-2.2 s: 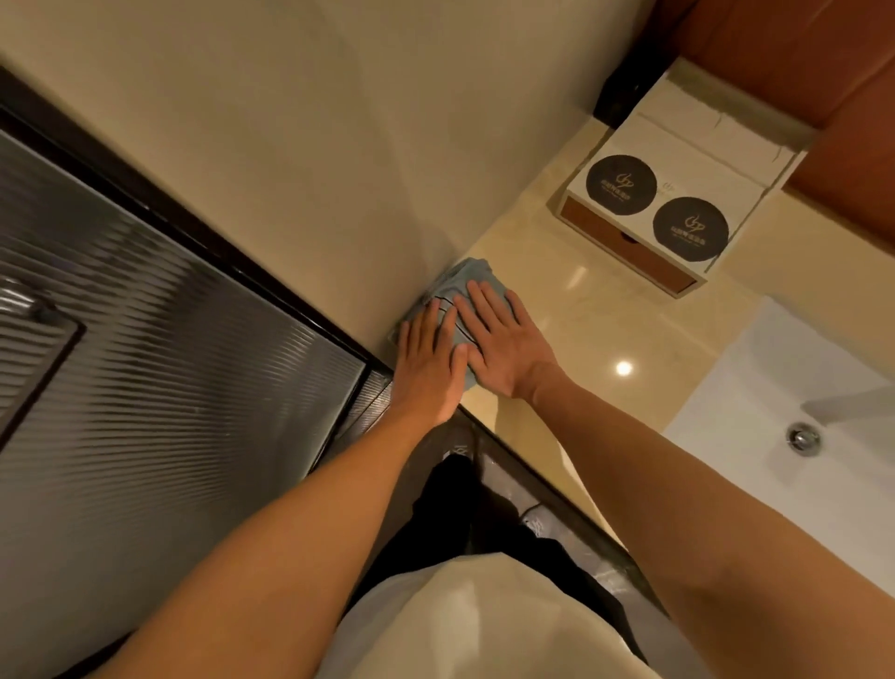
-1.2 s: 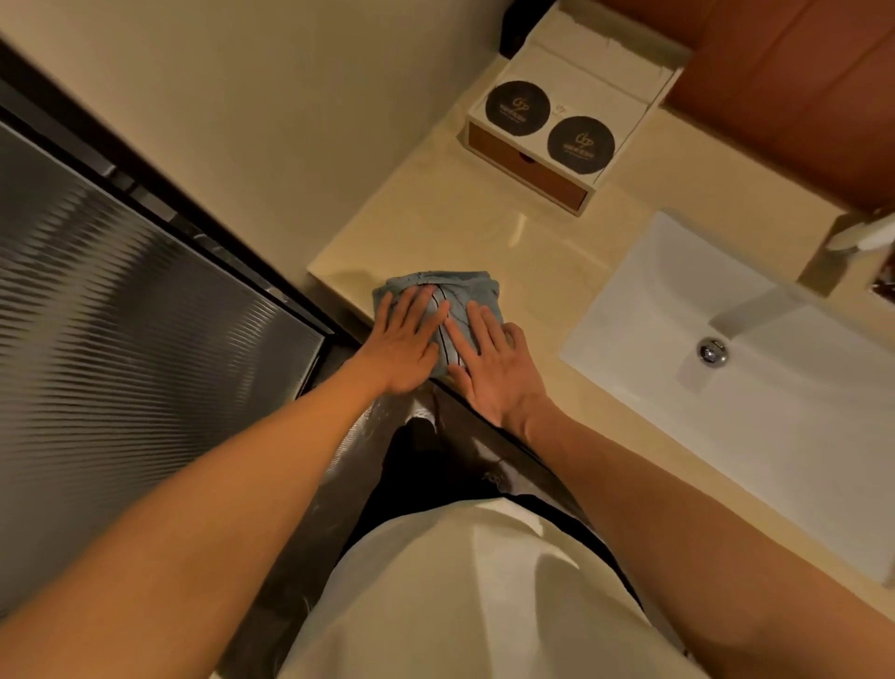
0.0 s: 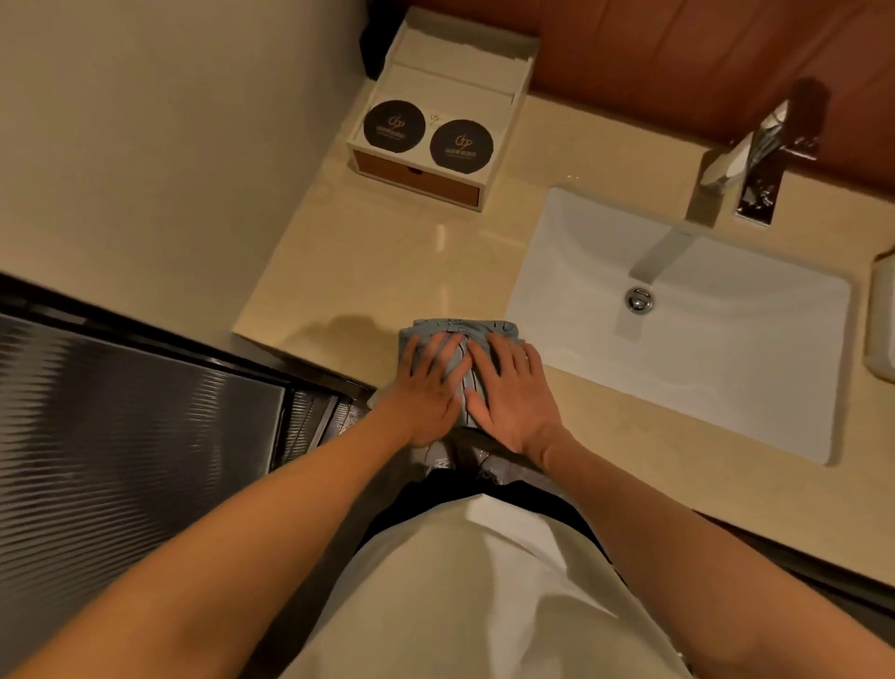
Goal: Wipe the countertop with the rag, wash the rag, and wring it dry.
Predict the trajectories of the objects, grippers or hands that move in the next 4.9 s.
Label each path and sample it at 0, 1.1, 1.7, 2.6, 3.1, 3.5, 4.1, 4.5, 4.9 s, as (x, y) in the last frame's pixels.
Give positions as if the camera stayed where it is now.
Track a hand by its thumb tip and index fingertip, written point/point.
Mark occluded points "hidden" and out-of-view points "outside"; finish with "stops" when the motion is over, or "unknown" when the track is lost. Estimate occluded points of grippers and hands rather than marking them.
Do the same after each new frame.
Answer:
blue-gray striped rag: (454, 370) (781, 477) (852, 475) outside outside outside outside outside outside
left hand: (460, 390)/(464, 349) (772, 508)/(783, 466) (848, 507)/(858, 463) outside outside outside outside outside outside
right hand: (471, 386)/(479, 347) (791, 505)/(812, 465) (869, 502)/(890, 460) outside outside outside outside outside outside

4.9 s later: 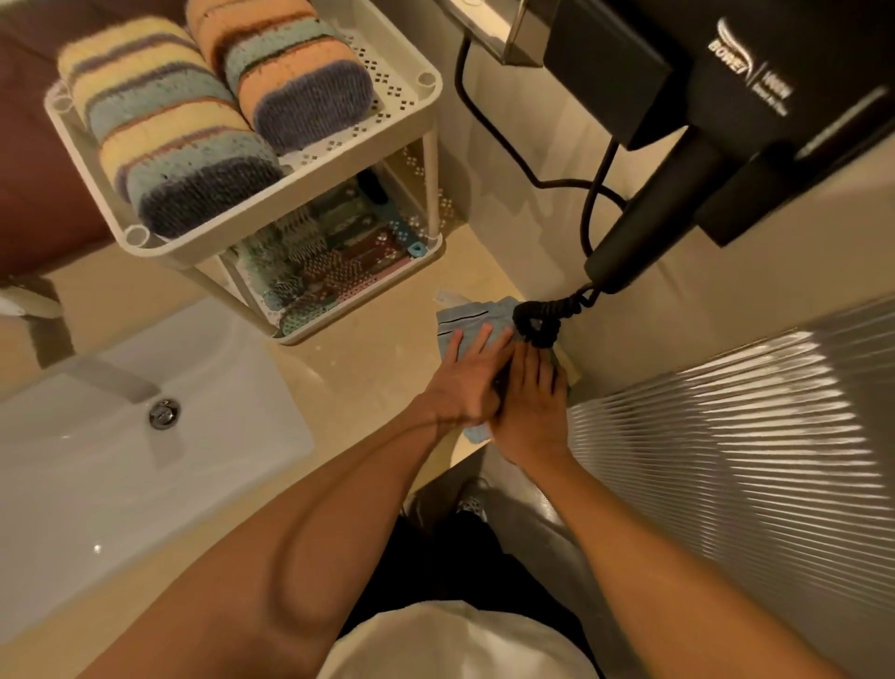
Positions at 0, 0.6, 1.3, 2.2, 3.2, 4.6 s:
blue-gray striped rag: (489, 357) (500, 363) (434, 407) (199, 556) (71, 645) outside
left hand: (489, 396)/(514, 332) (517, 391)/(524, 338) (442, 433)/(438, 386) (203, 577)/(201, 523) (28, 666)/(24, 600) outside
right hand: (483, 406)/(525, 349) (502, 418)/(537, 354) (429, 453)/(454, 393) (203, 595)/(230, 532) (94, 674)/(96, 585) outside

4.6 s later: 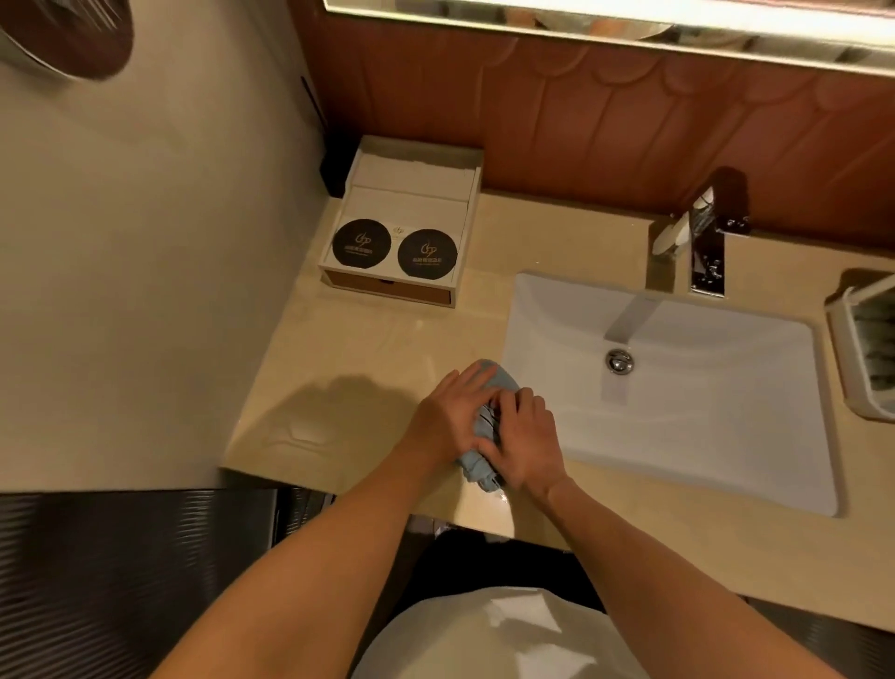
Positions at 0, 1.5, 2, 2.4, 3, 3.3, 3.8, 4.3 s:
blue-gray striped rag: (485, 423) (513, 257) (516, 218) (519, 214) (584, 221) (616, 220) (620, 240) (648, 270)
left hand: (514, 429)/(501, 388) (512, 249)/(501, 250) (517, 201)/(524, 218) (510, 203)/(514, 218) (594, 218)/(590, 217) (630, 219)/(627, 231) (637, 241)/(636, 237) (676, 300)/(672, 277)
right hand: (468, 427)/(498, 412) (513, 270)/(515, 247) (507, 228)/(507, 207) (514, 218)/(519, 210) (577, 237)/(599, 217) (621, 235)/(623, 230) (626, 262)/(639, 248) (663, 298)/(678, 285)

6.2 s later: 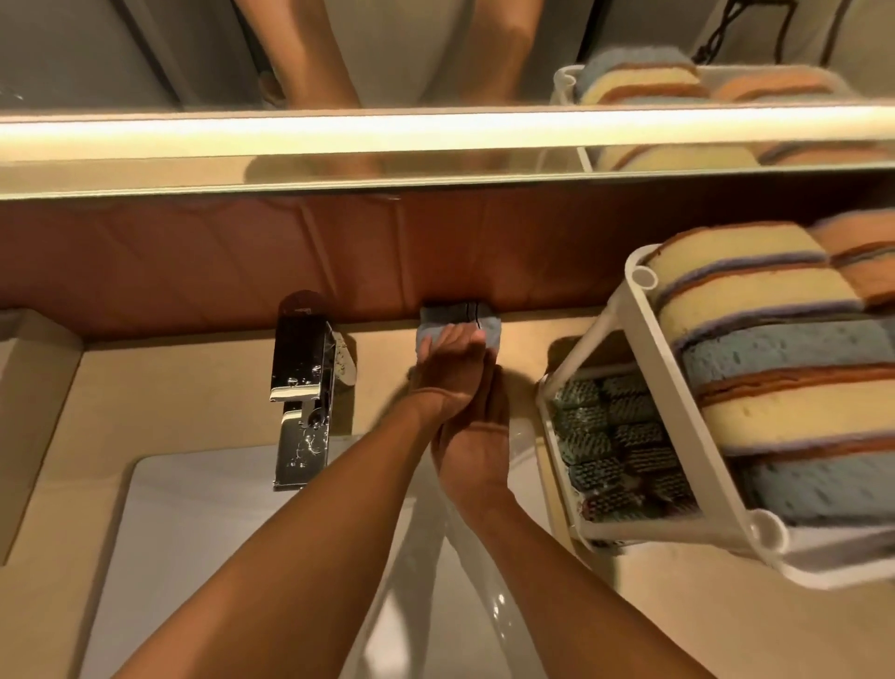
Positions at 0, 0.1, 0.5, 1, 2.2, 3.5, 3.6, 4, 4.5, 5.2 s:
blue-gray striped rag: (459, 336) (460, 336) (479, 334) (495, 346) (475, 443) outside outside outside outside outside
left hand: (489, 339)/(474, 334) (488, 344)/(473, 327) (503, 342)/(497, 332) (512, 356)/(517, 340) (490, 455)/(493, 470) outside/(240, 611) outside/(231, 601) outside/(234, 611) (166, 636)/(145, 677) outside/(168, 665)

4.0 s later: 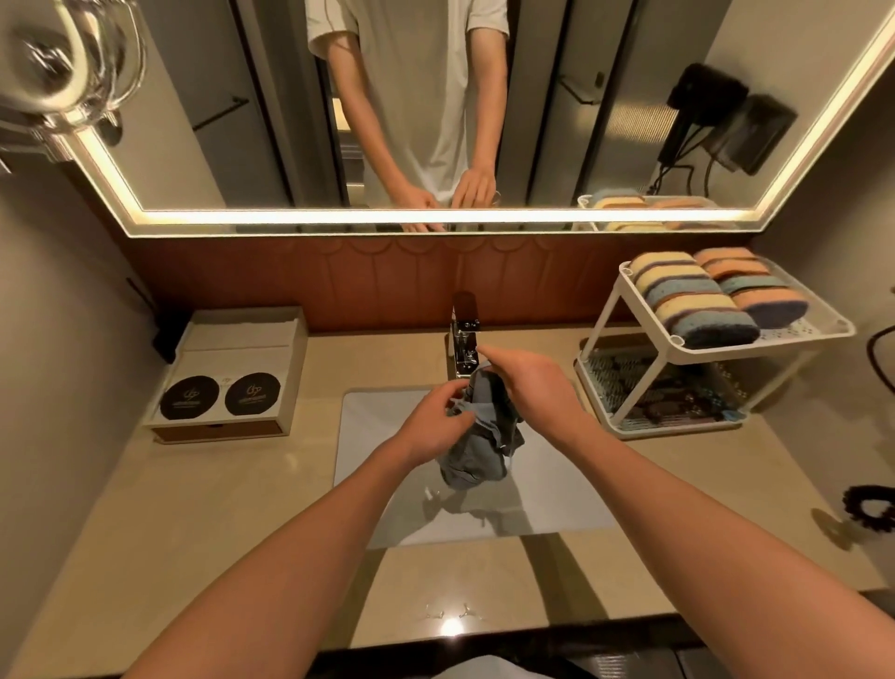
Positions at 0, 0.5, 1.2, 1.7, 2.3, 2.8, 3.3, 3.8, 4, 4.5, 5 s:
blue-gray striped rag: (481, 430) (477, 412) (477, 428) (499, 416) (517, 415) (485, 413) (486, 415) (482, 419) (499, 401) (487, 401) (480, 404)
left hand: (476, 406)/(476, 383) (468, 371)/(464, 381) (506, 392)/(468, 382) (490, 418)/(478, 370) (502, 408)/(506, 401) (501, 409)/(473, 380) (460, 397)/(453, 402) (479, 428)/(474, 414) (491, 430)/(481, 415) (484, 387)/(470, 399) (488, 385)/(485, 391)
right hand: (493, 369)/(479, 342) (498, 353)/(488, 362) (501, 346)/(476, 353) (512, 364)/(488, 344) (553, 335)/(526, 332) (496, 411)/(506, 405) (506, 393)/(507, 380) (505, 361)/(498, 366) (511, 356)/(499, 359) (511, 394)/(498, 374) (483, 404)/(477, 379)

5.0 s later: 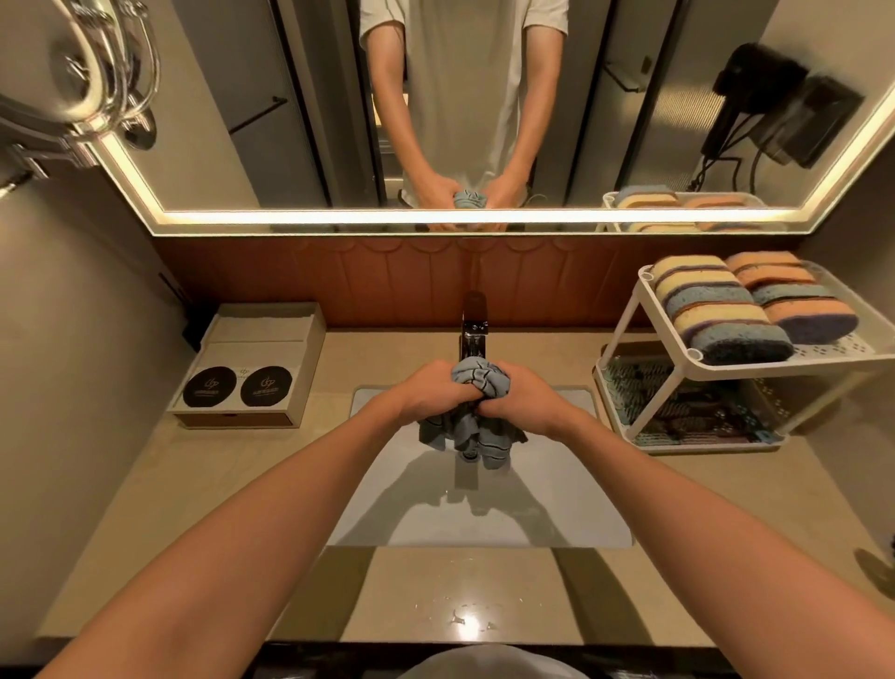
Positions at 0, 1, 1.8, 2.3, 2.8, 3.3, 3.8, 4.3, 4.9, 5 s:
blue-gray striped rag: (475, 410) (480, 390) (459, 388) (468, 410) (468, 411) (462, 422) (473, 415) (468, 421) (458, 421) (457, 423)
left hand: (485, 391)/(482, 397) (485, 357)/(475, 357) (472, 414)/(467, 409) (462, 432)/(457, 412) (449, 422)/(449, 407) (482, 438)/(471, 423) (462, 422)/(459, 406) (454, 428)/(457, 404) (469, 442)/(463, 432) (465, 447)/(458, 437)
right hand: (479, 410)/(475, 384) (491, 365)/(480, 353) (493, 391)/(493, 321) (483, 409)/(479, 388) (474, 427)/(472, 402) (489, 424)/(483, 384) (478, 428)/(484, 423) (468, 441)/(479, 433) (487, 430)/(485, 386) (490, 437)/(483, 402)

